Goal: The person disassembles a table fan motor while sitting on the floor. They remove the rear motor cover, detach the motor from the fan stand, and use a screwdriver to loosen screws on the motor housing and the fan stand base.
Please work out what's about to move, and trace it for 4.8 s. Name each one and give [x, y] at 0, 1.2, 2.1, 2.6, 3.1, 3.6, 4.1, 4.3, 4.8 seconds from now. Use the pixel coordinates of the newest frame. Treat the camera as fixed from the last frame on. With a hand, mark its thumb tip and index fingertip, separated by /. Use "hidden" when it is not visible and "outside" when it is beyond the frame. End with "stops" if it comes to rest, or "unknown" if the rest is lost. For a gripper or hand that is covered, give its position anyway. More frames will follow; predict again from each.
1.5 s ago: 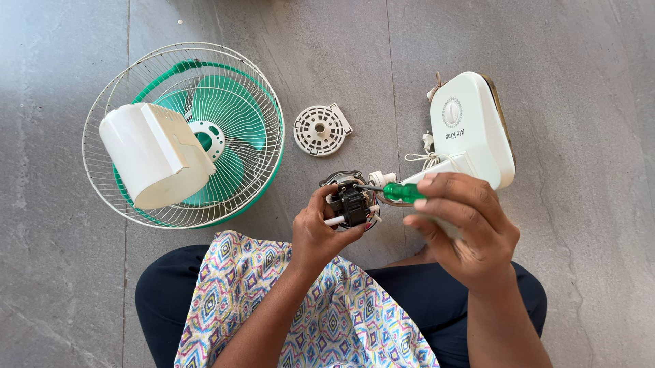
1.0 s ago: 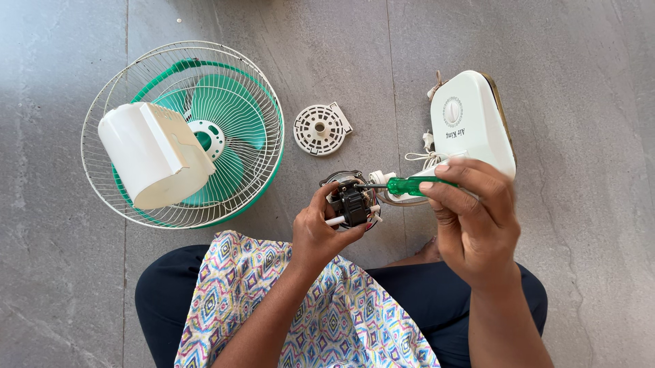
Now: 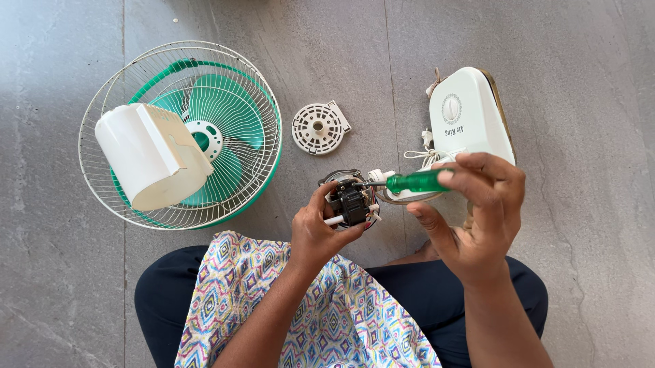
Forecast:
left hand: [362, 223]/[335, 184] [363, 226]/[337, 186] [370, 238]/[343, 201] [371, 246]/[347, 212] [364, 244]/[344, 216] [362, 246]/[345, 217] [359, 244]/[345, 215] [356, 253]/[343, 213] [338, 279]/[325, 235]
right hand: [413, 208]/[448, 181] [400, 185]/[385, 179] [357, 200]/[371, 202] [362, 211]/[371, 207] [357, 220]/[368, 219] stops

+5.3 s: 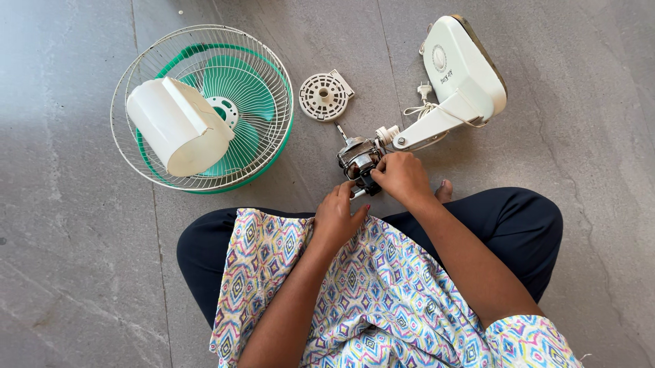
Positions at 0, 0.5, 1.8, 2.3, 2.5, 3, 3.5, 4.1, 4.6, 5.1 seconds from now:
green-handled screwdriver: hidden hidden [411, 179] [406, 195] [404, 210] [398, 225] [398, 226] [399, 226] [394, 227] [392, 229]
left hand: [365, 208]/[352, 183] [363, 205]/[351, 182] [345, 177]/[351, 186] stops
right hand: [374, 174]/[380, 171] [373, 173]/[380, 171] [405, 154]/[406, 135] [417, 209]/[421, 198] [413, 227]/[417, 210] [404, 242]/[411, 225] [404, 243]/[411, 226] [404, 242]/[410, 226] [400, 241]/[404, 226] [398, 245]/[394, 228]

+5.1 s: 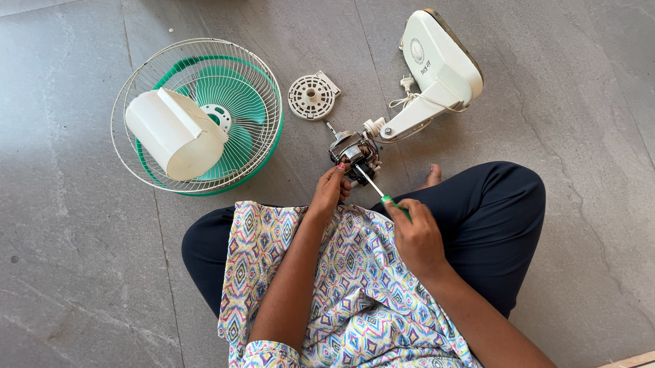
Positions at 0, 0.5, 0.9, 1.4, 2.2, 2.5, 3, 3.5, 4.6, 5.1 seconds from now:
right hand: [393, 215]/[387, 199] [389, 209]/[391, 197] [384, 211]/[387, 193] [385, 209]/[380, 196] [392, 207]/[392, 191] [398, 207]/[393, 192] [393, 204]/[398, 191] [388, 205]/[392, 191] [390, 209]/[390, 195] [388, 206]/[394, 189]

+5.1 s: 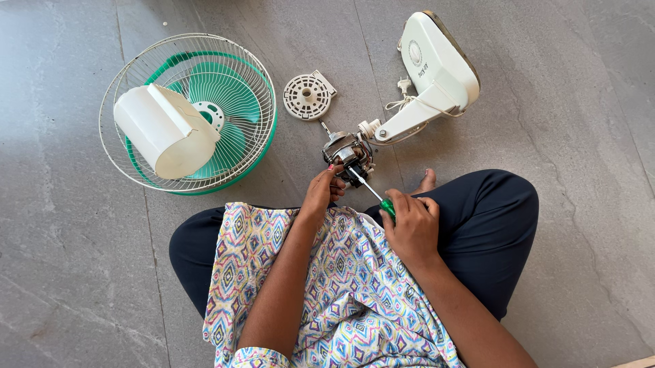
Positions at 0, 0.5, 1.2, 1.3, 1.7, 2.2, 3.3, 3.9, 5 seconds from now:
green-handled screwdriver: [385, 203] [384, 203] [384, 205] [384, 205] [385, 205] [386, 204] [417, 173] [375, 164] [358, 154]
right hand: [383, 210]/[390, 193] [387, 203]/[391, 190] [381, 213]/[389, 189] [378, 212]/[394, 187] [382, 211]/[390, 189] [384, 210]/[393, 191] [422, 174]/[411, 164] [365, 173]/[376, 160] [349, 166]/[362, 149]

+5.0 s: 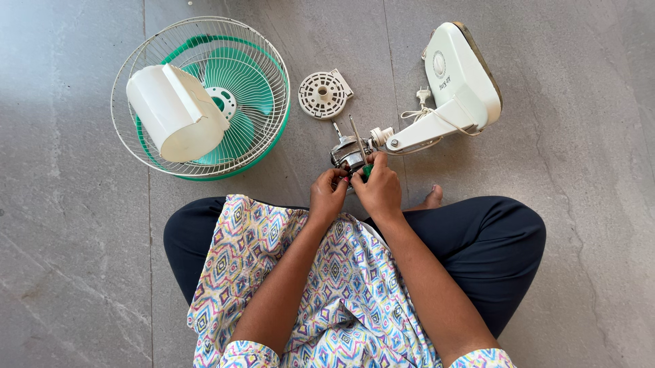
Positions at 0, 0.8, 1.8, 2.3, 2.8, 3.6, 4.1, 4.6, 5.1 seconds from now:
green-handled screwdriver: [365, 164] [362, 164] [386, 216] [385, 216] [383, 212] [390, 214] [375, 187] [357, 174] [353, 181]
right hand: [355, 174]/[370, 159] [354, 175]/[368, 161] [385, 223]/[385, 209] [382, 219]/[384, 209] [382, 217]/[391, 206] [387, 220]/[393, 202] [366, 191]/[376, 185] [354, 181]/[366, 175] [350, 190]/[359, 187]

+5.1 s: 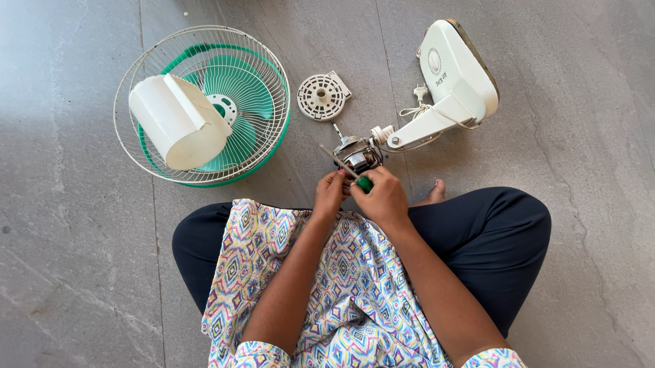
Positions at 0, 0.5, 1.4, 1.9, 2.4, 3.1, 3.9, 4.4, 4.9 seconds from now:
green-handled screwdriver: [356, 177] [422, 118] [512, 59] [491, 75] [499, 74] [522, 80] [509, 79] [501, 83] [501, 85]
metal fan motor: [357, 158] [356, 157] [356, 157] [355, 156] [353, 150] [353, 153] [342, 147] stops
white fan stand with base: [454, 87] [454, 87] [454, 87] [448, 83] [454, 91] [472, 126] [468, 127] stops
left hand: [342, 170]/[351, 176] [311, 166]/[314, 168] [308, 156]/[307, 154] [355, 185]/[349, 185] [365, 183]/[349, 179] [357, 166]/[340, 164] [335, 139]/[324, 140] [335, 137]/[322, 146] [323, 134]/[316, 132]
right hand: [354, 186]/[362, 182] [409, 126]/[412, 124] [493, 70]/[507, 61] [461, 92]/[482, 88] [470, 93]/[492, 87] [491, 106]/[523, 98] [479, 103]/[510, 101] [472, 107]/[505, 101] [471, 107]/[506, 103]

